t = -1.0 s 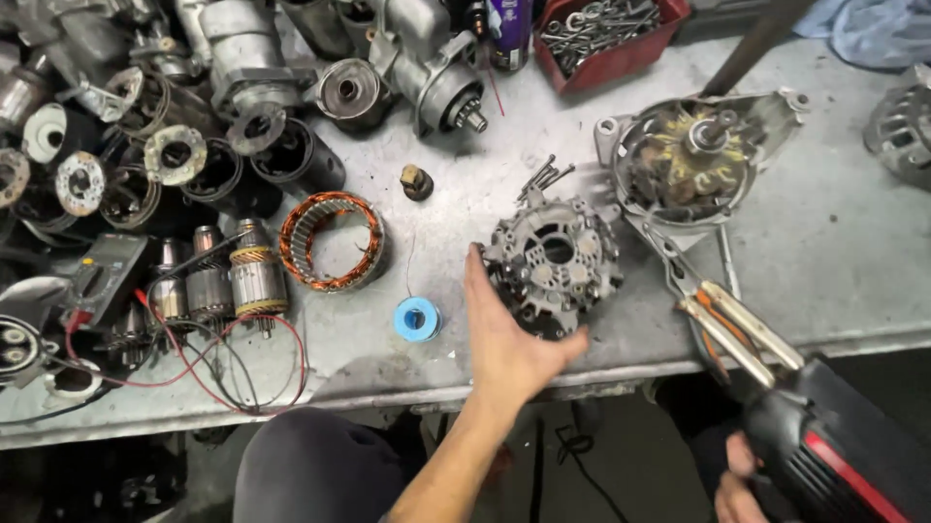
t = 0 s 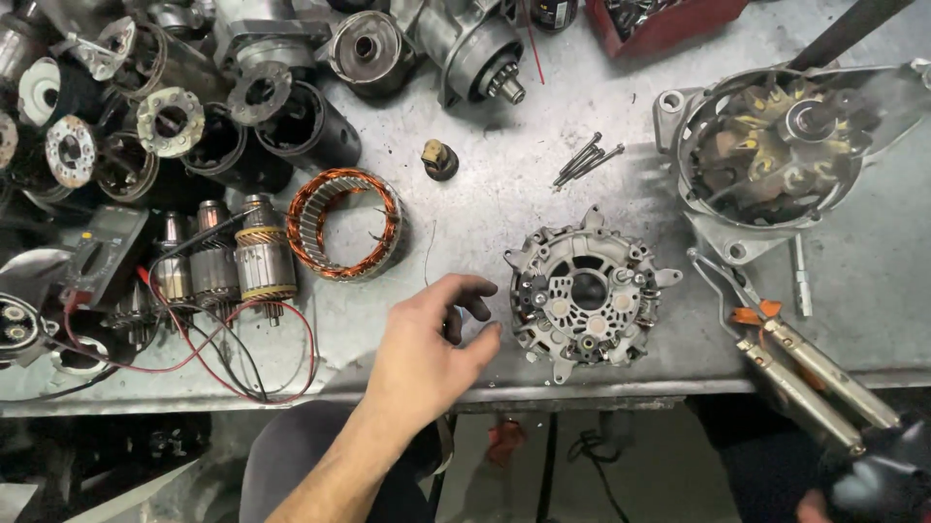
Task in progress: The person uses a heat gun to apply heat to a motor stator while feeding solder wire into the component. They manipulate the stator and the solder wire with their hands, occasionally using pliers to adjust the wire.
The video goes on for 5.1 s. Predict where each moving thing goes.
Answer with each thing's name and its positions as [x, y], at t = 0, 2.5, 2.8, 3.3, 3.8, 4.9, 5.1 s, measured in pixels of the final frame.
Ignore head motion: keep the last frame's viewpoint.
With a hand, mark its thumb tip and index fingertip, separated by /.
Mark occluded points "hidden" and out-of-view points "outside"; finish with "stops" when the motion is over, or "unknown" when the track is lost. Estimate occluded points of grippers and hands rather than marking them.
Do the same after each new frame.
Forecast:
silver alternator housing with stator and rectifier: [589, 296] [582, 300] [572, 308] [592, 337] [592, 337] [588, 353] [584, 353]
black soldering gun with red label: [880, 472] outside outside outside outside outside outside
orange-handled long-nose pliers: [756, 315] [756, 315] [756, 315] [756, 315] [756, 315] [778, 306] [808, 345]
left hand: [496, 331]/[491, 289] [545, 382]/[473, 254] [555, 405]/[480, 228] [488, 334]/[457, 296] [501, 341]/[480, 304] [558, 413]/[529, 278] [562, 422]/[536, 266]
right hand: [793, 386]/[764, 348] outside/[858, 469] outside/[827, 490] outside/[835, 519] outside [756, 368]/[823, 318] [793, 400]/[838, 379]

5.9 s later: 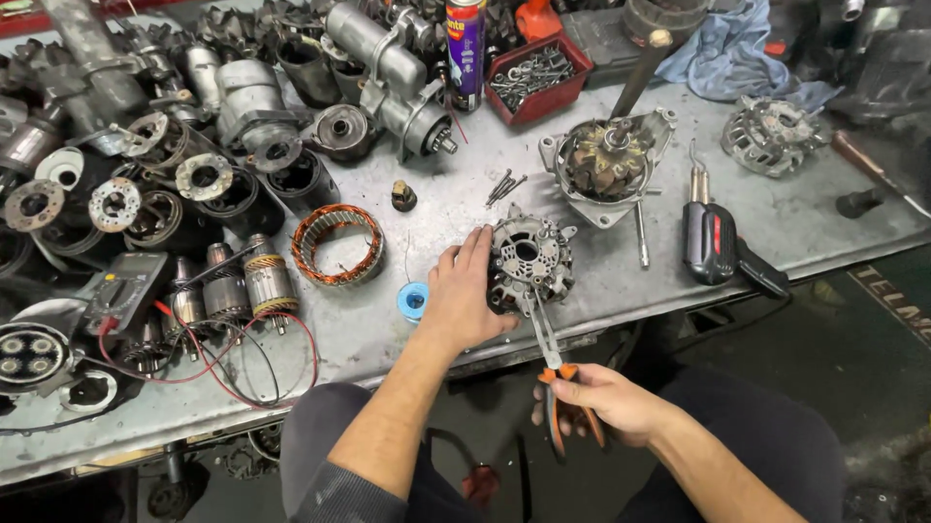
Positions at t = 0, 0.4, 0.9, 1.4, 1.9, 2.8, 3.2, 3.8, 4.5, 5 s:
black soldering gun with red label: [711, 241] [711, 241] [711, 241] [711, 241] [711, 241] [709, 246] [840, 269] [885, 426] [720, 307] [699, 306]
blue spool of solder wire: [416, 301] [416, 301] [416, 301] [416, 301] [413, 298] [454, 290] [485, 329] [521, 332] [433, 258] [427, 255]
orange-handled long-nose pliers: [559, 375] [560, 369] [562, 364] [564, 374] [637, 279] [621, 274] stops
left hand: [513, 327]/[481, 226] [511, 325]/[483, 225] [511, 324]/[483, 224] [490, 311]/[464, 215] [434, 318]/[395, 296] [437, 257]/[460, 265] [484, 289]/[502, 300] [510, 293]/[526, 299] [436, 239]/[440, 231] [440, 237]/[449, 250]
right hand: [557, 384]/[545, 395] [556, 373]/[546, 386] [568, 360]/[551, 389] [573, 375]/[547, 390] [629, 289]/[650, 283] [737, 292]/[748, 249] [799, 329]/[838, 266] [808, 456]/[724, 347] [685, 390]/[641, 313] [765, 363]/[707, 319]

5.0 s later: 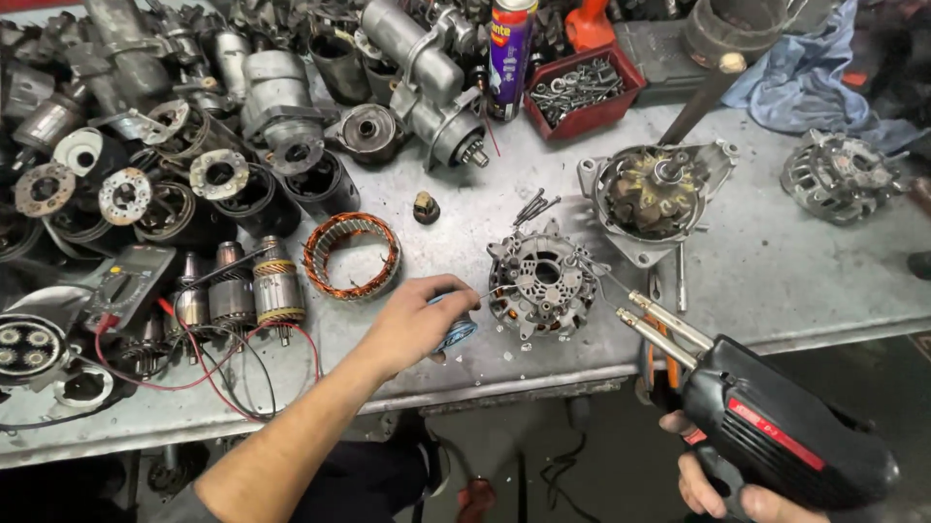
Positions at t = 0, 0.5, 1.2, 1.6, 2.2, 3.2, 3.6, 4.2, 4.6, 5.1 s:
black soldering gun with red label: [767, 421] [750, 455] [724, 457] [724, 455] [717, 452] [712, 451] [716, 451] [716, 454] [711, 452] [709, 469]
blue spool of solder wire: [454, 320] [464, 343] [460, 333] stops
left hand: [470, 299]/[478, 310] [479, 334]/[477, 335] [479, 331]/[471, 326] stops
right hand: [838, 492]/[766, 418] outside/[691, 472] outside/[683, 437] outside/[684, 433] outside/[680, 436] outside/[683, 435] outside/[691, 431] outside/[688, 436] outside/[679, 433] outside/[682, 445]

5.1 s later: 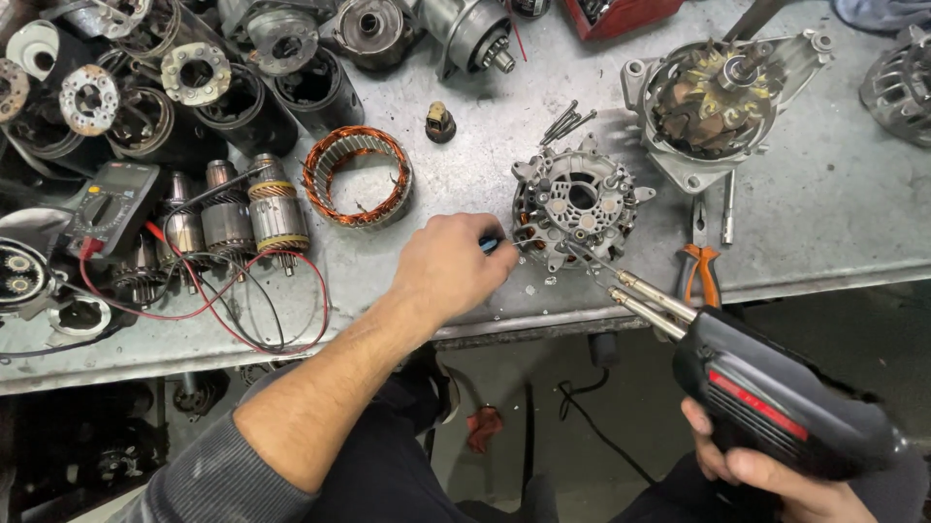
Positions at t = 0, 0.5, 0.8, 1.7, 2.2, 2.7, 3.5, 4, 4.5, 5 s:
black soldering gun with red label: [768, 395] [773, 394] [787, 394] [772, 388] [779, 387] stops
right hand: [739, 462]/[718, 370] [735, 458]/[726, 379] [755, 462]/[717, 365] [739, 454]/[717, 368] [752, 454]/[722, 367] [754, 455]/[725, 368] [755, 453]/[724, 364] [761, 454]/[726, 363] [769, 452]/[726, 363] [769, 453]/[727, 360]

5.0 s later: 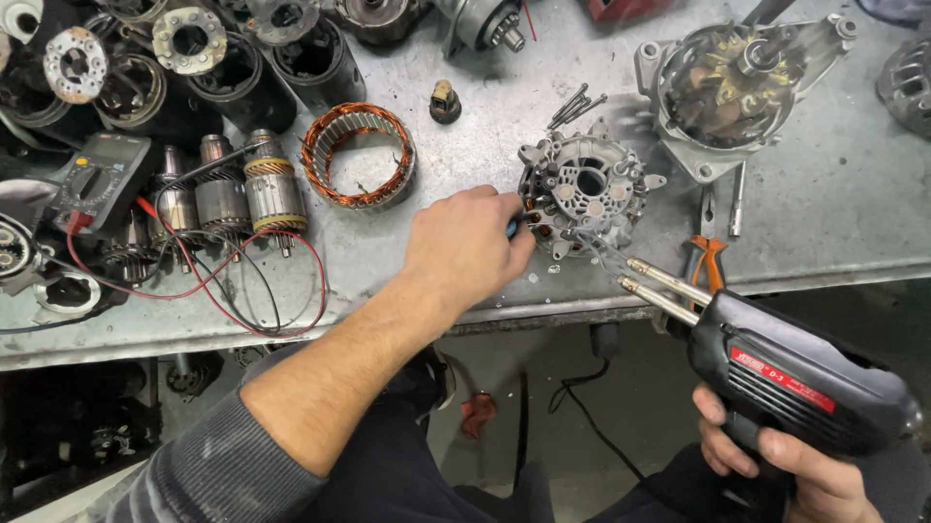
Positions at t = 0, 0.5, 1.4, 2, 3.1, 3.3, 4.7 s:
blue spool of solder wire: [511, 228] [510, 227] [512, 225] [514, 226] [485, 239] [494, 244] [509, 241]
left hand: [525, 233]/[508, 224] [523, 234]/[507, 226] [525, 231]/[507, 225] [524, 230]/[507, 224] [495, 206]/[515, 222] [506, 222]/[522, 226] [528, 238]/[528, 214]
right hand: [771, 444]/[729, 351] [768, 442]/[732, 352] [769, 442]/[731, 352] [772, 446]/[737, 360] [773, 447]/[727, 325] stops

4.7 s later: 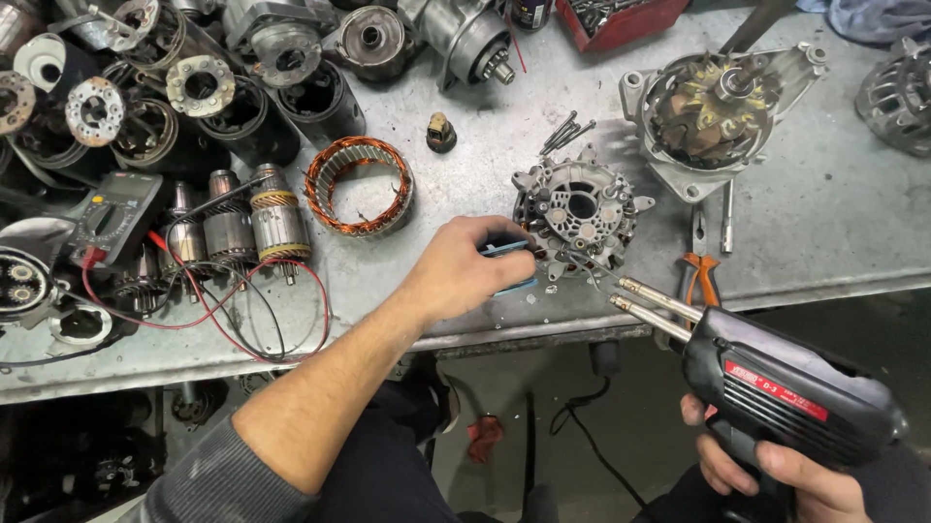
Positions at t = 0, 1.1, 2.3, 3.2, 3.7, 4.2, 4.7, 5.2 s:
black soldering gun with red label: [778, 385] [781, 387] [780, 385] [781, 385] [778, 384] [779, 386] [817, 385] [828, 396]
blue spool of solder wire: [508, 267] [513, 265] [516, 265] [520, 265] [518, 263] [519, 265] [512, 235] [478, 240]
left hand: [525, 265]/[525, 241] [529, 265]/[530, 243] [531, 266]/[533, 243] [537, 265]/[535, 244] [535, 264]/[534, 244] [535, 265]/[537, 246] [517, 232]/[524, 197] [486, 214]/[480, 212]
right hand: [764, 457]/[723, 344] [774, 456]/[731, 347] [773, 454]/[728, 349] [770, 458]/[733, 353] [763, 452]/[730, 345] [769, 456]/[732, 350] [810, 459]/[760, 335] [816, 474]/[744, 379]

